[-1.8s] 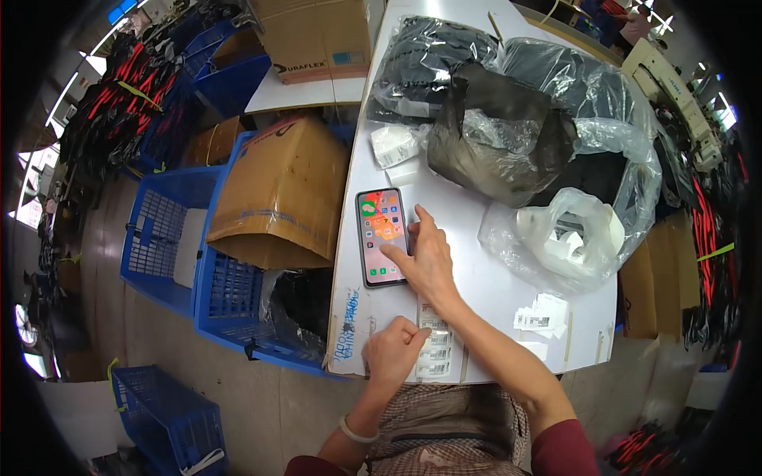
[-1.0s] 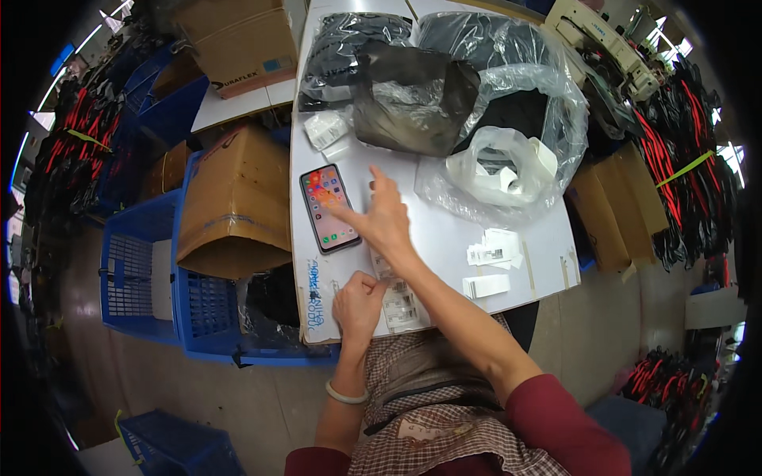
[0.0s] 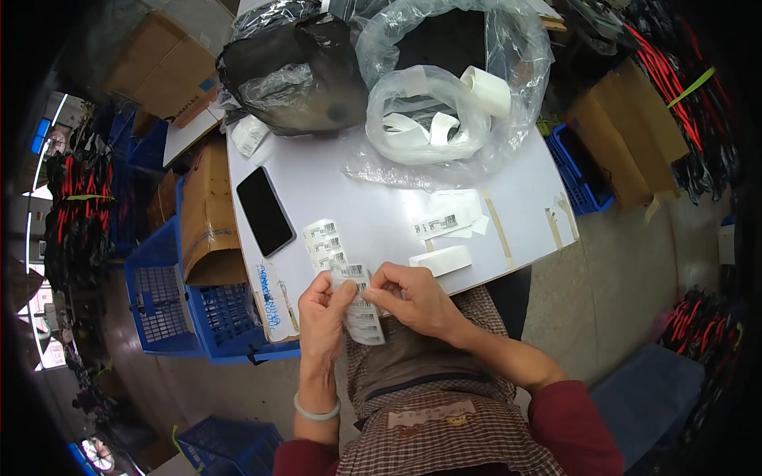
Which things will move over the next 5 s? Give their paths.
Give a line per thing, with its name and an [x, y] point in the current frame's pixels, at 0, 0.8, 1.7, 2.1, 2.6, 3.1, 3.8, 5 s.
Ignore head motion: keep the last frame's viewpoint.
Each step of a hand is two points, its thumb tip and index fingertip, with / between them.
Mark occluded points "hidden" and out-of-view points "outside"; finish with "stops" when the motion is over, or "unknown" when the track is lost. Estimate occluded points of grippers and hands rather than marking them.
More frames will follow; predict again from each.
barcode sticker sheet: [360, 307] [421, 325] [408, 304] [406, 304] [402, 307] [398, 307] [395, 262] [396, 308]
barcode sticker: hidden [423, 318] [449, 254] [444, 269] [436, 268] [438, 266] [436, 224] [445, 222]
white tag: [442, 259] [442, 259] [442, 259] [442, 259] [434, 262] [435, 262] [436, 223] [446, 220]
left hand: [353, 280]/[355, 279] [423, 329]/[421, 312] [411, 287]/[414, 295] [423, 273]/[413, 290] [418, 275]/[414, 289] [423, 271]/[415, 290] [421, 234]/[400, 246] [412, 294]/[412, 292]
right hand: [367, 296]/[371, 293] [421, 312]/[430, 324] [465, 262]/[469, 257] [458, 266]/[466, 264] [449, 262]/[458, 259] [449, 258]/[458, 257] [454, 216]/[470, 210] [475, 250]/[479, 248]

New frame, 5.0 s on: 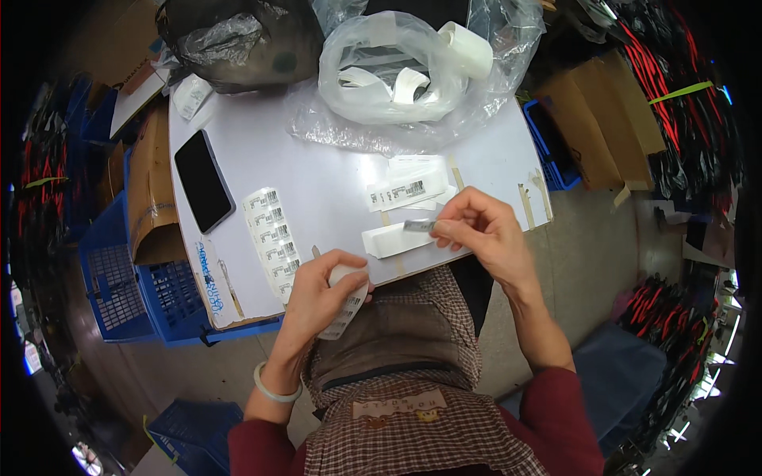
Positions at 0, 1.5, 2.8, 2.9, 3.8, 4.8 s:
barcode sticker sheet: [345, 302] [345, 240] [361, 314] [358, 302] [348, 245] [355, 237]
barcode sticker: [419, 226] [394, 197] [401, 192] stops
barcode sticker: hidden hidden hidden hidden [368, 210] [389, 199]
white tag: [396, 239] [396, 197] [406, 191] stops
white tag: hidden [423, 242] [423, 242] [423, 242] [389, 240] [399, 238]
left hand: [366, 273]/[366, 270] [374, 201]/[362, 213] [377, 300]/[367, 290] [372, 297]/[361, 287] [388, 265]/[369, 248] [384, 258]/[375, 251]
right hand: [440, 226]/[444, 224] [406, 195]/[424, 184] [442, 255]/[442, 226] [449, 252]/[445, 215] [414, 251]/[386, 214] [437, 241]/[409, 206]

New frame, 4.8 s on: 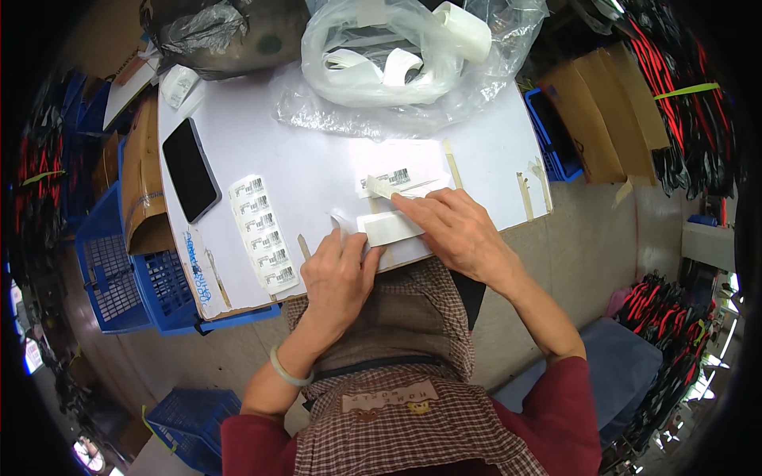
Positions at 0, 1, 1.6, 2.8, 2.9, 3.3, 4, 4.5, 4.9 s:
barcode sticker sheet: [344, 226] [345, 279] [332, 264] [334, 275] [346, 275] [350, 271] [338, 224] [335, 214] [347, 223]
barcode sticker: [380, 187] [385, 233] [394, 199] [392, 180] [392, 180] [392, 180] hidden hidden hidden
barcode sticker: hidden hidden hidden [400, 234] [393, 235] [387, 230] hidden hidden [397, 177]
white tag: [389, 227] [384, 227] [394, 201] [398, 179] [398, 179] [398, 179] hidden hidden hidden
white tag: hidden hidden [393, 226] [393, 226] [393, 226] [386, 224] [382, 191] [387, 183] [401, 177]
left hand: [374, 248]/[365, 240] [365, 236]/[362, 244] [368, 202]/[344, 225] [352, 255]/[348, 253] [362, 245]/[357, 251] [369, 235]/[357, 250] [367, 190]/[347, 203] [371, 182]/[348, 196] [351, 174]/[358, 193]
right hand: [431, 232]/[400, 195] [400, 227]/[410, 228] [406, 200]/[414, 198] [417, 227]/[421, 226] [407, 229]/[413, 231] [405, 224]/[413, 224] [396, 176]/[406, 173] [396, 169]/[414, 165] [413, 206]/[419, 194]

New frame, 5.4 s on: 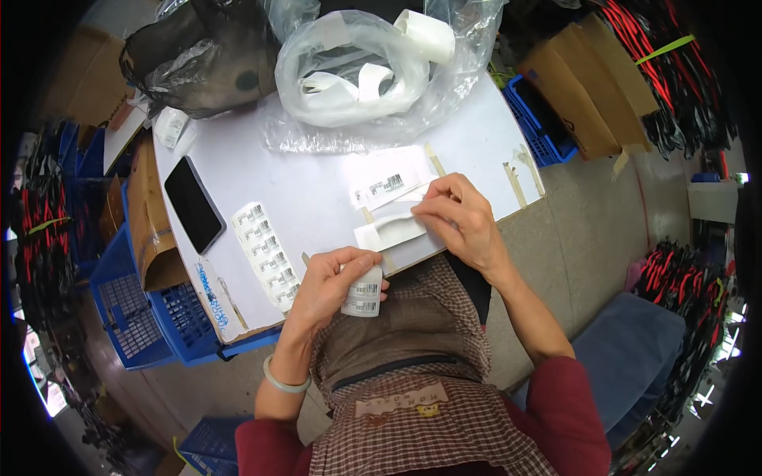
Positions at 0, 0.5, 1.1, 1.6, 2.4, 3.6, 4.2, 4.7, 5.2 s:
barcode sticker sheet: [362, 290] [374, 310] [356, 298] [362, 282] [361, 282] [353, 286] [304, 249] [306, 242] [296, 187]
barcode sticker: [364, 288] [367, 300] [414, 221] [390, 238] [387, 234] [380, 191] [380, 191] [380, 191] hidden
barcode sticker: [362, 306] [379, 319] hidden hidden hidden [410, 222] [388, 241] [389, 238] [386, 221]
white tag: [396, 226] [389, 232] [389, 232] [384, 234] [384, 233] [386, 190] [386, 190] [386, 190] hidden
white tag: hidden hidden hidden hidden hidden [391, 234] [384, 234] [385, 235] [376, 195]
left hand: [369, 259]/[381, 261] [361, 276]/[371, 260] [363, 284]/[365, 276] [371, 243]/[365, 262] [373, 233]/[363, 262] [356, 273]/[358, 274] [374, 244]/[367, 263] [375, 241]/[364, 261] [367, 199]/[344, 215]
right hand: [421, 221]/[420, 213] [388, 290]/[384, 277] [428, 234]/[430, 227] [402, 229]/[408, 228] [402, 222]/[407, 221] [426, 230]/[427, 223] [402, 233]/[410, 233] [399, 230]/[406, 229] [384, 185]/[403, 176]

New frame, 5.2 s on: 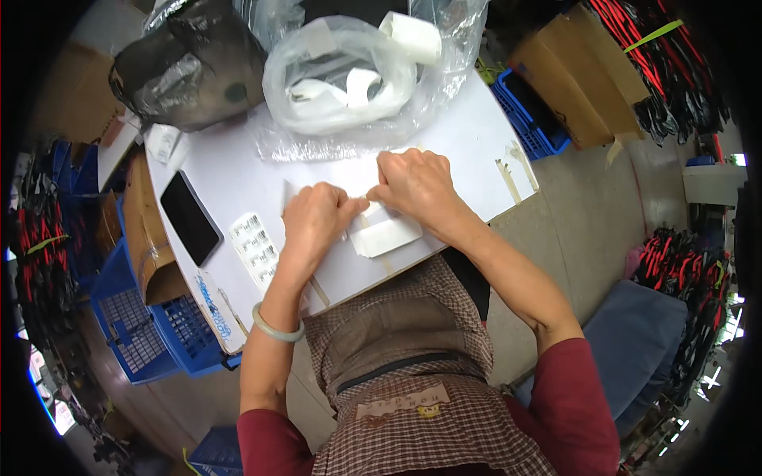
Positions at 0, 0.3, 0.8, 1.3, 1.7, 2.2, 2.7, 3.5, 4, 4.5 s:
barcode sticker sheet: [290, 196] [319, 198] [409, 48] [406, 38] stops
barcode sticker sheet: [258, 253] [258, 253] [258, 253] [258, 253] [258, 253] [262, 276] [331, 307] [371, 305] [366, 318] [375, 312]
barcode sticker: [381, 224] [378, 214] [374, 195] stops
barcode sticker: hidden hidden hidden hidden hidden hidden [318, 260] [377, 288] [383, 291] [389, 296]
left hand: [361, 204]/[339, 221] [384, 226]/[380, 212] [261, 264]/[225, 260] [273, 259]/[252, 261] [269, 252]/[254, 262] [260, 270]/[248, 279] [325, 271]/[330, 263] [375, 297]/[372, 296] [382, 301]/[375, 300] [385, 302]/[379, 300]
right hand: [377, 189]/[395, 179] [378, 190]/[378, 197] [421, 54]/[434, 46] [415, 42]/[435, 23] [364, 134]/[367, 127] [303, 254]/[301, 236] [347, 261]/[346, 255] [381, 277]/[385, 281] [385, 279]/[388, 284] [387, 285]/[393, 291]

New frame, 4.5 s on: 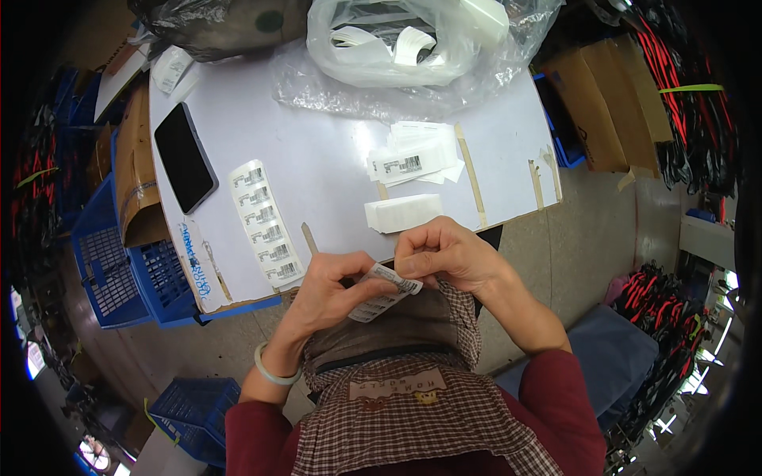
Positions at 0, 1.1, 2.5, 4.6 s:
barcode sticker sheet: [381, 295] [375, 301] hidden [362, 269]
barcode sticker: [396, 280] [397, 280] [403, 218] [406, 164]
white tag: [404, 212] [404, 212] [398, 214] [413, 164]
left hand: [390, 285]/[383, 280] [392, 289]/[386, 283] [378, 222]/[366, 237] [376, 233]/[376, 220]
right hand: [400, 268]/[404, 275] [400, 273]/[402, 276] [420, 214]/[428, 214] [395, 230]/[401, 218]

